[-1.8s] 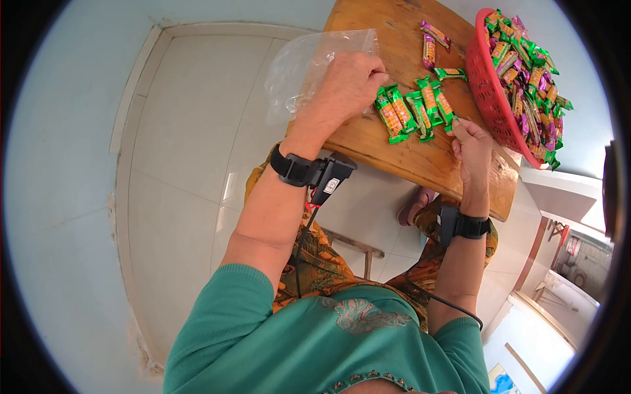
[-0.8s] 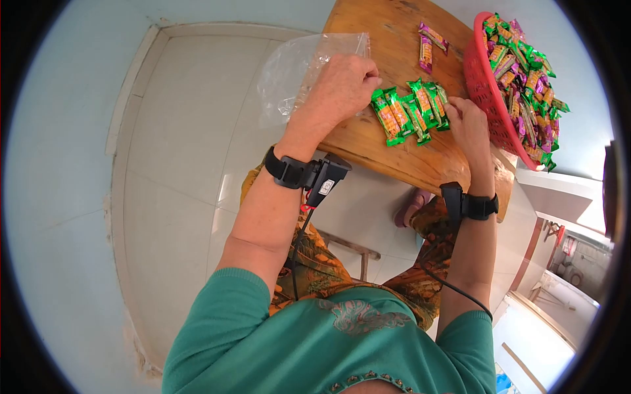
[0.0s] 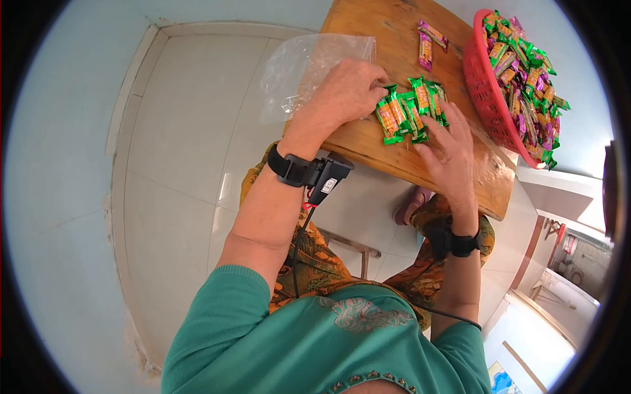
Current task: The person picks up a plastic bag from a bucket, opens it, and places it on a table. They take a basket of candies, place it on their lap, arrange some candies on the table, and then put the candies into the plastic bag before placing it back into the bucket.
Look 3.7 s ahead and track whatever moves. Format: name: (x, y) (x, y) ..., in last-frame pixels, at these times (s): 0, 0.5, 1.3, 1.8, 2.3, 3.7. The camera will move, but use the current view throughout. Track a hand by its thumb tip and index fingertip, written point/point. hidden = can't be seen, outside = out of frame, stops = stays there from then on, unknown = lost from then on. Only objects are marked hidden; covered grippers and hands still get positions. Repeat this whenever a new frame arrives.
clear plastic bag: (311, 74) (310, 70) (311, 66) (312, 67) (331, 72) (308, 69)
green wrapped candy: hidden hidden (539, 151) (528, 153) (412, 83) (371, 116)
left hand: (382, 91)/(380, 80) (376, 80)/(375, 75) (371, 66)/(368, 63) (374, 63)/(370, 59) (393, 63)/(389, 72) (357, 85)/(356, 87)
right hand: (425, 146)/(427, 117) (510, 113)/(514, 97) (543, 156)/(548, 151) (548, 176)/(550, 171) (433, 89)/(430, 93) (407, 132)/(409, 130)

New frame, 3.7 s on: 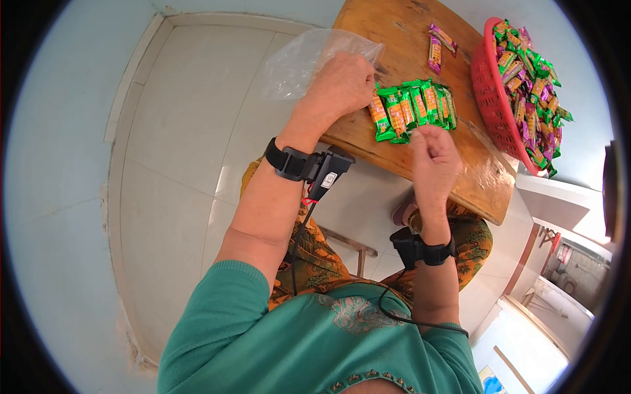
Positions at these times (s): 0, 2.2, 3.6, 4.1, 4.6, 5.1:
left hand: (366, 82)/(364, 85) (371, 72)/(361, 71) unknown
right hand: (413, 132)/(416, 131) (449, 110)/(461, 104) (417, 112)/(461, 91) (410, 115)/(457, 91) (399, 116)/(448, 83) (401, 116)/(439, 85)

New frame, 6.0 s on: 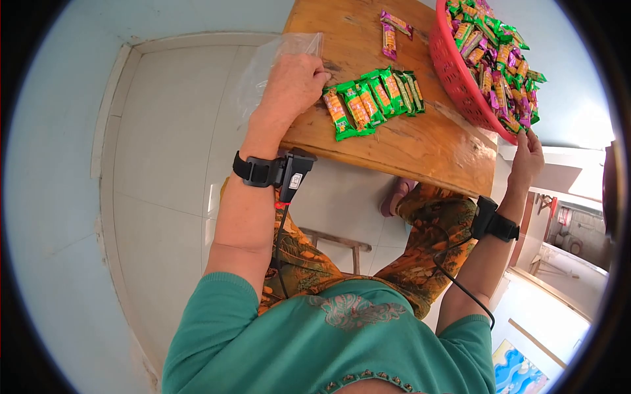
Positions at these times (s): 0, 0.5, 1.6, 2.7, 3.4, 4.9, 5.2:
clear plastic bag: (276, 73) (273, 73) (290, 68) (291, 53) (316, 49) (320, 60) (318, 59)
green wrapped candy: (337, 113) (337, 113) (337, 113) (337, 113) hidden (379, 139) (383, 126)
green wrapped candy: (513, 123) (525, 135) (371, 75) (353, 71) (324, 66) (309, 72) (311, 74)
left hand: (325, 72)/(317, 73) (322, 72)/(314, 73) (338, 62)/(337, 63) (313, 52)/(315, 48) (347, 76)/(346, 72) (351, 90)/(349, 89) (352, 88)/(349, 85)
right hand: (520, 129)/(525, 128) (537, 150)/(536, 150) (407, 84)/(400, 88) (384, 84)/(384, 89) (340, 90)/(337, 95) (387, 169)/(397, 151) (387, 158)/(400, 141)

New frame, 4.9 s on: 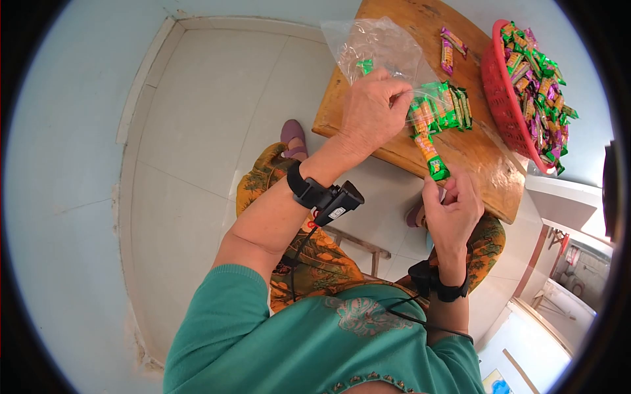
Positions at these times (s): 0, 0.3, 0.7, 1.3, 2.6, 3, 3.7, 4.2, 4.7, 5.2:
clear plastic bag: (381, 61) (379, 60) (374, 58) (369, 58) (370, 60) (370, 59) (367, 61) (363, 64) (365, 63) (368, 61)
green wrapped candy: (428, 151) (435, 138) (407, 110) (367, 77) (367, 76) (367, 76) (363, 75) (358, 76) (360, 73) (364, 68)
green wrapped candy: (368, 71) (369, 74) (359, 79) (352, 80) (351, 80) (352, 81) (352, 84) (349, 86) (349, 82) (351, 76)
green wrapped candy: hidden hidden hidden hidden (452, 156) (428, 126) (397, 76) (377, 71) (380, 72) (384, 71)
right hand: (430, 182)/(443, 166) (432, 171)/(447, 156) (403, 134)/(411, 117) (395, 120)/(399, 112) (457, 174)/(465, 172) (429, 142)/(442, 134) (409, 108)/(420, 107) (389, 121)/(404, 110) (384, 121)/(395, 113) (377, 119)/(387, 118)

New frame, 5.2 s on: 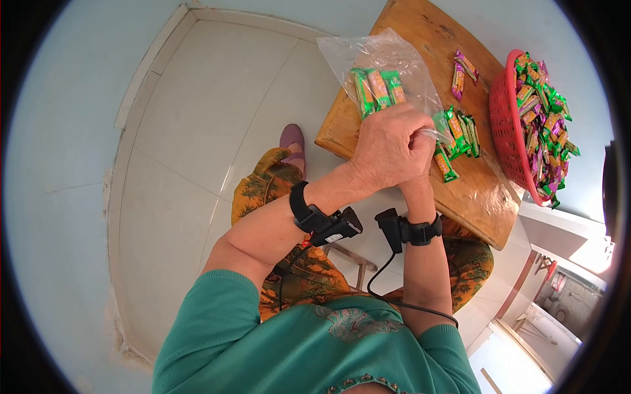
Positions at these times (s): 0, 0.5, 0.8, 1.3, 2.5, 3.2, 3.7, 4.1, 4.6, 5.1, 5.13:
clear plastic bag: (383, 81) (380, 81) (387, 93) (391, 102) (384, 101) (404, 112) (405, 110) (406, 110) (412, 109) stops
green wrapped candy: (380, 89) (377, 85) (384, 96) (384, 102) (368, 92) (391, 97) (384, 90) stops
green wrapped candy: (364, 94) (363, 91) (370, 100) (370, 106) (354, 95) (375, 98) stops
green wrapped candy: (395, 90) (394, 86) (404, 97) (401, 104) (385, 92) (410, 101) (399, 91) stops
green wrapped candy: (445, 165) (445, 165) (445, 165) (445, 165) (445, 165) hidden hidden hidden (450, 168) (476, 219) (473, 222)
left hand: (417, 132)/(424, 128) (419, 131)/(425, 127) (422, 139)/(433, 135) (427, 151)/(434, 144) (428, 157)/(434, 151) (435, 176)/(448, 173) (435, 168)/(447, 165) (433, 153)/(445, 149) (440, 152)/(446, 145) stops
right hand: (381, 137)/(391, 137) (405, 106)/(416, 99) (402, 136)/(409, 119) (384, 132)/(395, 112) (368, 125)/(390, 90) (397, 123)/(412, 95) (399, 120)/(407, 95) (413, 165)/(416, 145) (449, 180)/(451, 180) (482, 235)/(474, 235) (479, 235)/(471, 235)

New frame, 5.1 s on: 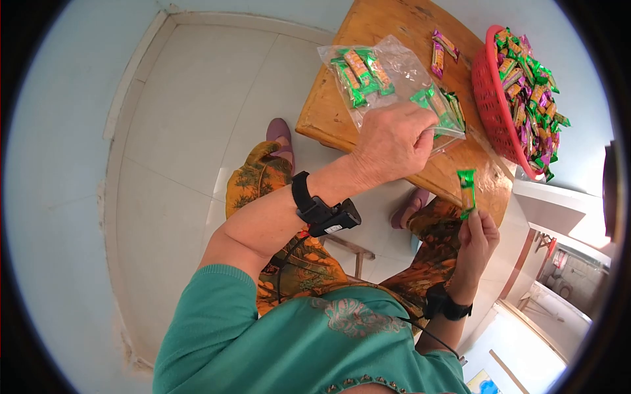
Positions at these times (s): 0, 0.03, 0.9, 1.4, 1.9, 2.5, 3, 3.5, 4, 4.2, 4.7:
green wrapped candy: (467, 194) (465, 198) (399, 82) (397, 71) (391, 67) (387, 66) (391, 66) (399, 67) stops
green wrapped candy: hidden hidden hidden hidden hidden hidden hidden (440, 115) (443, 121) (464, 149) (418, 134)
left hand: (425, 129)/(431, 124) (426, 129)/(431, 124) (426, 128)/(431, 127) (429, 129)/(431, 125) (427, 130)/(430, 125) (426, 134)/(429, 130) (423, 126)/(428, 124) (425, 135)/(426, 125) (410, 141)/(407, 136) (415, 136)/(415, 132) (430, 143)/(427, 141)
right hand: (476, 210)/(467, 211) (473, 211)/(465, 211) (411, 108)/(408, 104) (401, 111)/(399, 107) (383, 108)/(383, 104) (364, 103)/(368, 96) (434, 159)/(432, 152) (438, 137)/(446, 134) (452, 140)/(450, 142) (472, 168)/(470, 175) (437, 160)/(438, 161)

